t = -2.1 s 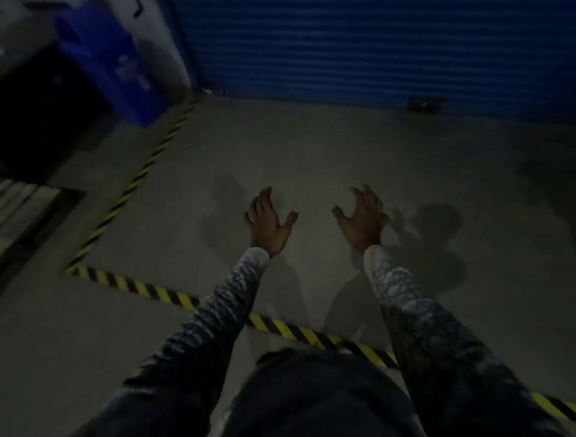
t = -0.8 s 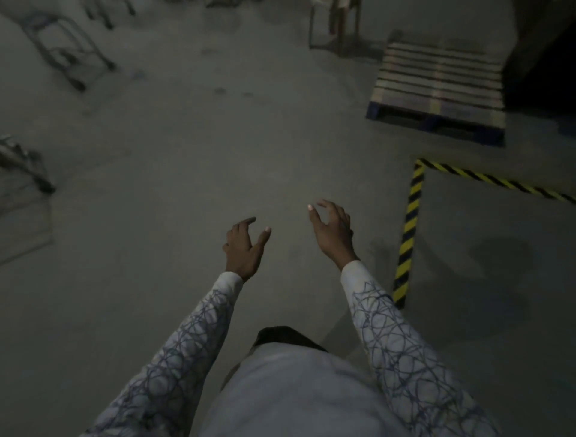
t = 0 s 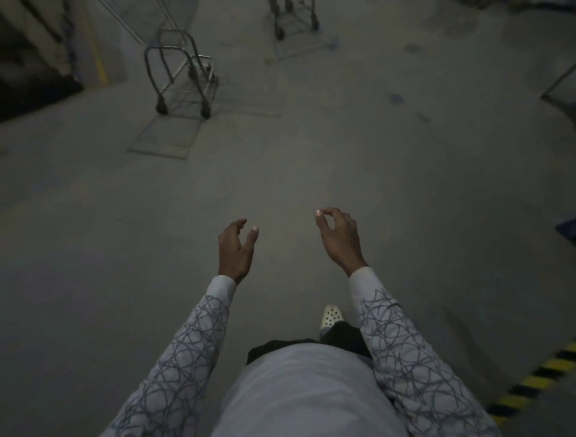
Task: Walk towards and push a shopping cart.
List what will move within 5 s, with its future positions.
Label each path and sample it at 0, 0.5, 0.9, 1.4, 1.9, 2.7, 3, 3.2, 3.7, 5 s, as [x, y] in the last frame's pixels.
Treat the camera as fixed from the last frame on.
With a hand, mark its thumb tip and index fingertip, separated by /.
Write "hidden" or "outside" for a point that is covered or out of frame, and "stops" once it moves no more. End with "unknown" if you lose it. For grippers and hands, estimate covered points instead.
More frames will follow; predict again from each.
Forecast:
wire shopping cart with two red front corner caps: [173, 50] [173, 50] [173, 50] [173, 50] [173, 50] [173, 50] outside outside outside outside
left hand: [256, 227]/[247, 223] [218, 175]/[212, 176] [152, 116]/[149, 120] [129, 56]/[126, 61] [90, 7]/[89, 12] outside outside outside outside outside
right hand: [318, 214]/[319, 214] [277, 140]/[277, 147] [216, 80]/[218, 91] [179, 38]/[182, 50] outside outside outside outside outside outside

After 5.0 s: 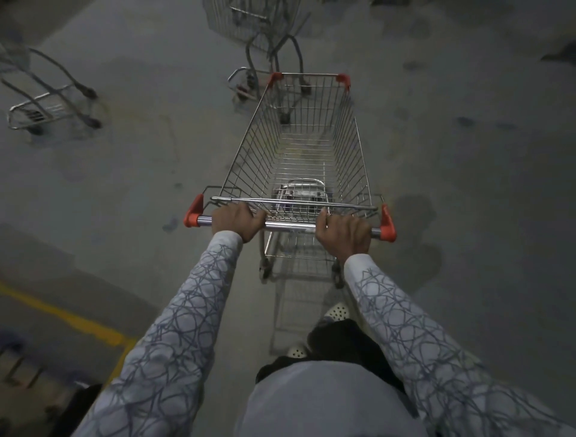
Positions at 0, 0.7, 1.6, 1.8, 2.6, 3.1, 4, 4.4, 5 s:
wire shopping cart with two red front corner caps: [300, 167] [341, 129] [416, 112] [432, 108] [482, 114] [502, 131] [555, 181] outside outside
left hand: [261, 209]/[242, 222] [299, 130]/[280, 138] [353, 57]/[339, 58] [371, 47]/[358, 48] [421, 29]/[410, 33] [452, 21]/[444, 27] [546, 41]/[536, 47] outside outside
right hand: [327, 215]/[339, 239] [351, 134]/[358, 157] [379, 71]/[372, 94] [394, 64]/[388, 88] [433, 57]/[420, 69] [444, 43]/[432, 69] [519, 57]/[497, 79] [569, 71]/[538, 76] outside

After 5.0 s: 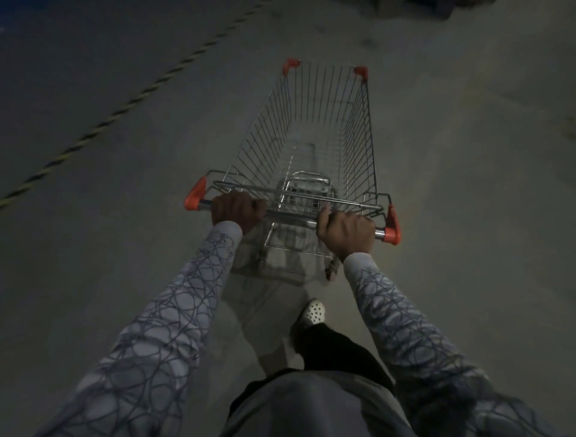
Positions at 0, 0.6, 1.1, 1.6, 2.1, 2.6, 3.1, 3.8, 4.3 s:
wire shopping cart with two red front corner caps: [311, 158] [309, 69] [294, 8] outside outside outside outside outside outside
left hand: [258, 202]/[245, 214] [280, 117]/[270, 132] [280, 41]/[272, 61] outside/[276, 9] outside outside outside outside outside
right hand: [327, 210]/[339, 232] [338, 110]/[348, 128] [326, 35]/[334, 48] outside outside outside outside outside outside

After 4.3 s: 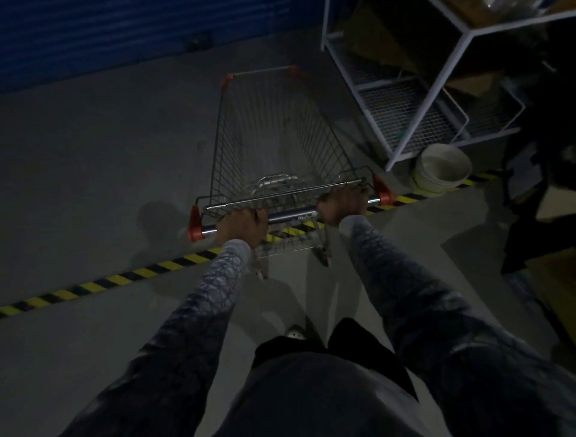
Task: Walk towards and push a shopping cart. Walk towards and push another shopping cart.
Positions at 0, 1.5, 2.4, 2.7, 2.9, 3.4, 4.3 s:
wire shopping cart with two red front corner caps: [275, 156] [206, 23] hidden hidden hidden hidden hidden
left hand: [259, 213]/[251, 220] [180, 83]/[168, 93] outside outside outside outside unknown
right hand: [323, 196]/[334, 200] [209, 72]/[216, 54] outside outside outside outside unknown

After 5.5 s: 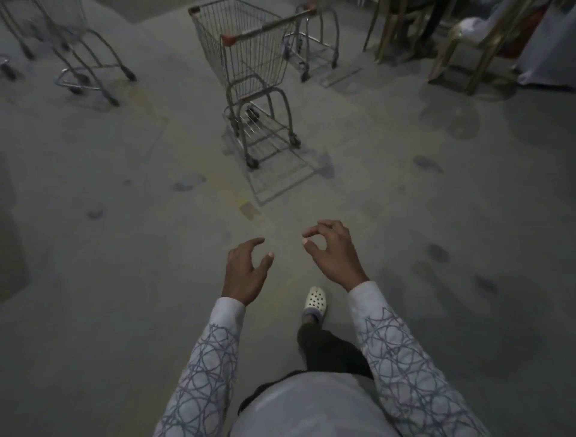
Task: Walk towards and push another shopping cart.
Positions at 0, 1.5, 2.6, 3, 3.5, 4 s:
wire shopping cart with one red front corner cap: [252, 77] [252, 77] outside outside outside outside
left hand: [270, 253]/[263, 239] [263, 27]/[261, 31] [253, 27]/[253, 38] [243, 17]/[238, 34] [207, 15]/[204, 29] outside/[182, 10]
right hand: [304, 241]/[304, 238] [273, 36]/[275, 36] [278, 14]/[291, 25] [262, 9]/[277, 15] [230, 2]/[247, 10] outside

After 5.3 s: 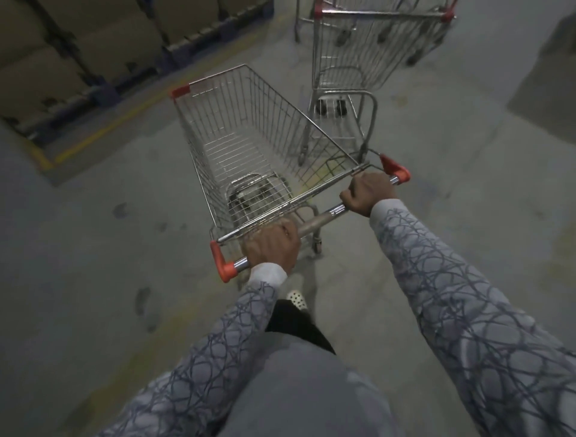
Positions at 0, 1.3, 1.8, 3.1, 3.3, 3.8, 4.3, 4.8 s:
wire shopping cart with one red front corner cap: [261, 171] [216, 129] [135, 114] outside outside outside outside outside
left hand: [284, 228]/[282, 232] [177, 231]/[176, 251] [96, 204]/[93, 218] outside outside outside outside outside
right hand: [345, 190]/[365, 199] [243, 208]/[269, 203] [154, 195]/[189, 189] outside outside outside outside outside

